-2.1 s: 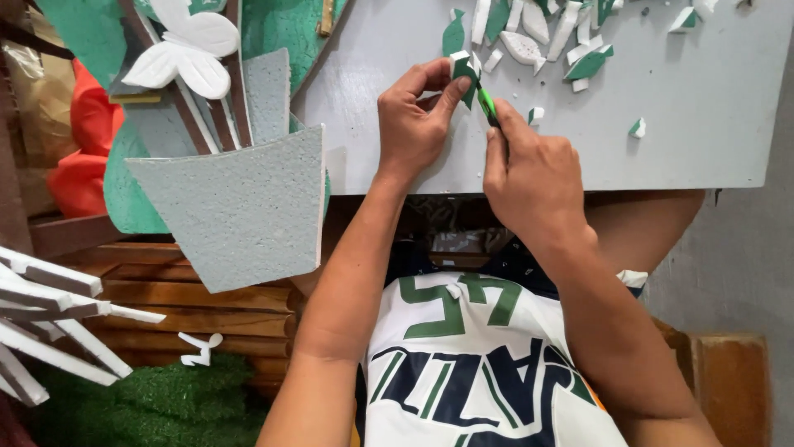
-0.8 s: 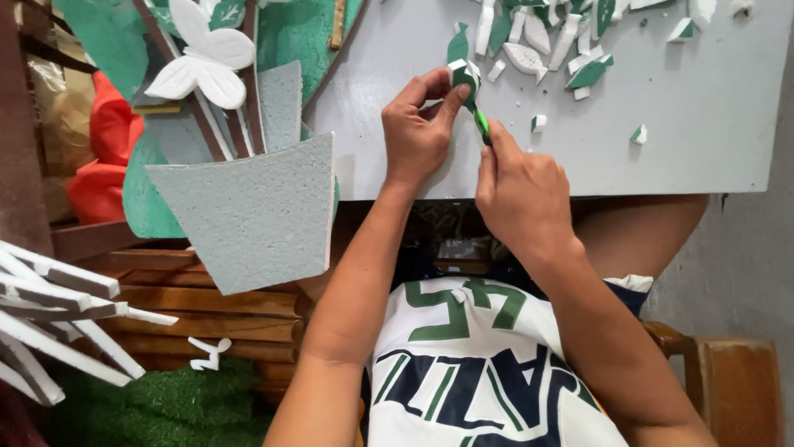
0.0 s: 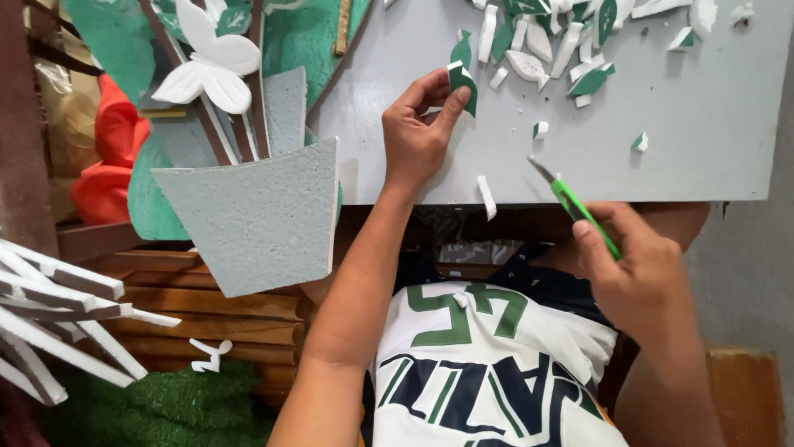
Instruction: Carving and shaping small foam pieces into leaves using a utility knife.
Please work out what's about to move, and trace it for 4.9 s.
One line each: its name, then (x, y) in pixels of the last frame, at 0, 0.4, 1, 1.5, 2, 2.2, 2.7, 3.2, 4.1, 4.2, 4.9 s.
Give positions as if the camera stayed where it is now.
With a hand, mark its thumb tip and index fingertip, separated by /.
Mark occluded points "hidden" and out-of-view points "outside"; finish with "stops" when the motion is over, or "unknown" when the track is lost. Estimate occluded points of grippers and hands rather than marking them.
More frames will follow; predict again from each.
green utility knife: (574, 207) (526, 141) (484, 140) (479, 141) (482, 133) (483, 138) (479, 134) (500, 120) (558, 102) (533, 106) (512, 159)
small green and white foam offcut: hidden hidden hidden hidden hidden hidden hidden hidden (513, 182) (513, 182) (497, 211)
left hand: (466, 95)/(454, 73) (467, 97)/(451, 62) (467, 98)/(461, 73) (468, 100)/(462, 76) (467, 99)/(463, 74) (467, 99)/(462, 75) (468, 102)/(466, 78) (470, 100)/(464, 78) (473, 100)/(460, 57) (475, 101)/(464, 77) (466, 99)/(460, 62)
right hand: (581, 231)/(571, 228) (540, 163)/(524, 165) (488, 149)/(480, 150) (478, 149)/(477, 154) (483, 139)/(482, 144) (483, 145)/(484, 151) (478, 140)/(481, 147) (493, 142)/(501, 140) (523, 115)/(520, 123) (498, 124)/(494, 118) (499, 175)/(484, 173)

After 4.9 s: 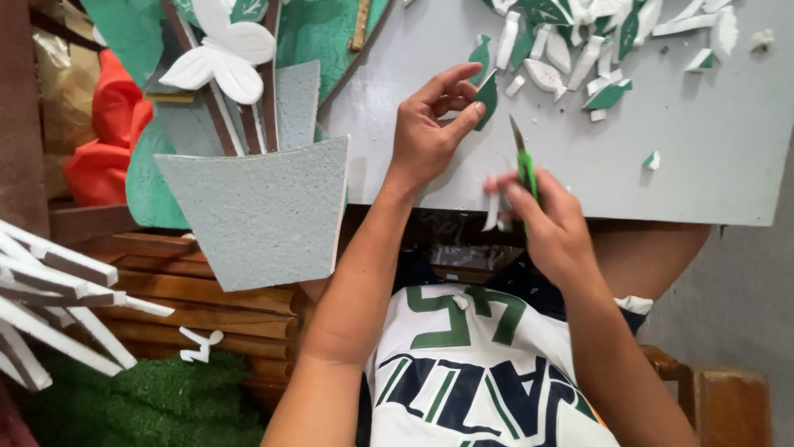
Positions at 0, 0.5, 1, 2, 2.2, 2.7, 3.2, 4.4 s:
green utility knife: (525, 170) (520, 131) (507, 127) (508, 122) (507, 121) (505, 121) (503, 119) (498, 124)
left hand: (483, 106)/(479, 67) (484, 105)/(480, 80) (486, 107)/(481, 82) (488, 109)/(482, 87) (487, 109)/(481, 87) (486, 109)/(482, 87) (486, 108)/(481, 84) (480, 104)/(471, 79)
right hand: (511, 185)/(495, 183) (519, 162)/(528, 118) (510, 161)/(515, 118) (518, 158)/(518, 116) (518, 155)/(517, 114) (513, 155)/(513, 116) (512, 151)/(507, 116) (509, 151)/(502, 125)

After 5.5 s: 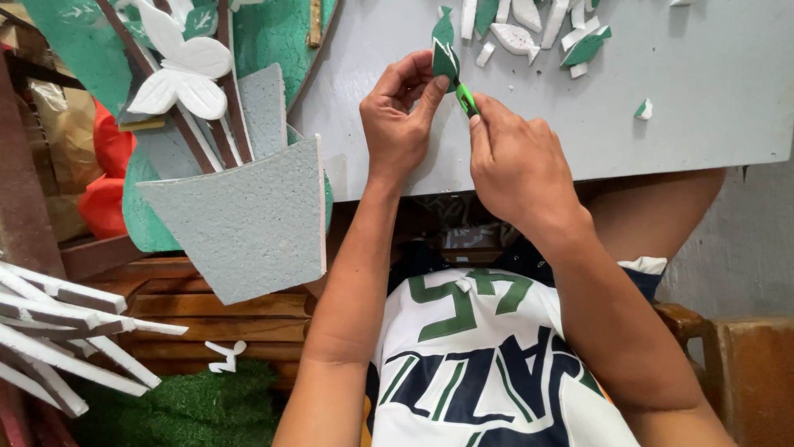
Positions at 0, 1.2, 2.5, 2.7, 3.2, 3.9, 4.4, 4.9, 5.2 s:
green utility knife: (465, 98) (525, 113) (467, 127) (468, 120) (468, 116) (478, 127) (526, 129) (533, 66) (605, 163)
green and white foam leaf: (444, 62) (432, 57) (426, 54) (426, 56) (429, 56) (436, 57) (440, 61) (445, 72) (441, 67)
left hand: (445, 80)/(433, 56) (434, 75)/(419, 50) (435, 72)/(415, 52) (434, 73)/(415, 51) (438, 76)/(418, 50) (441, 78)/(425, 51) (444, 83)/(426, 48) (454, 88)/(440, 55) (451, 88)/(429, 38)
right hand: (481, 121)/(471, 138) (545, 144)/(525, 125) (472, 115)/(463, 122) (471, 109)/(460, 116) (473, 106)/(459, 113) (481, 112)/(458, 118) (533, 131)/(519, 123) (508, 77)/(502, 79) (577, 174)/(570, 167)

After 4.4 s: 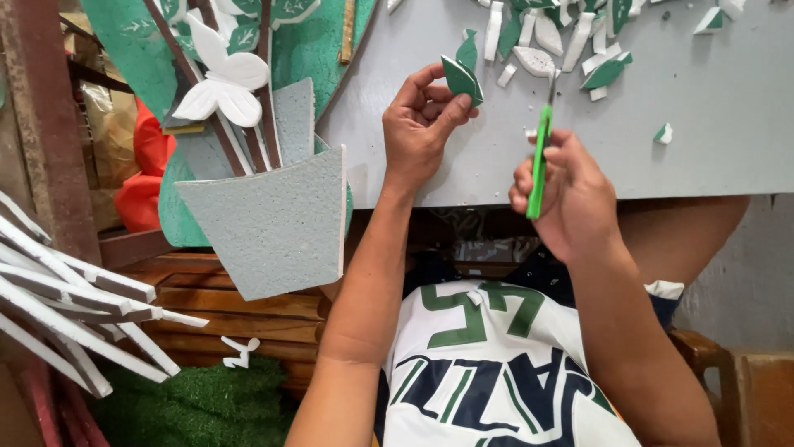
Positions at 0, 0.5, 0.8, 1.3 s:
green utility knife: (542, 149) (551, 88) (620, 185) (668, 89)
left hand: (464, 102)/(449, 68) (473, 107)/(461, 76) (471, 107)/(452, 60) (462, 87)/(440, 45)
right hand: (549, 151)/(536, 143) (526, 99)/(520, 100) (591, 195)/(584, 187) (623, 103)/(660, 121)

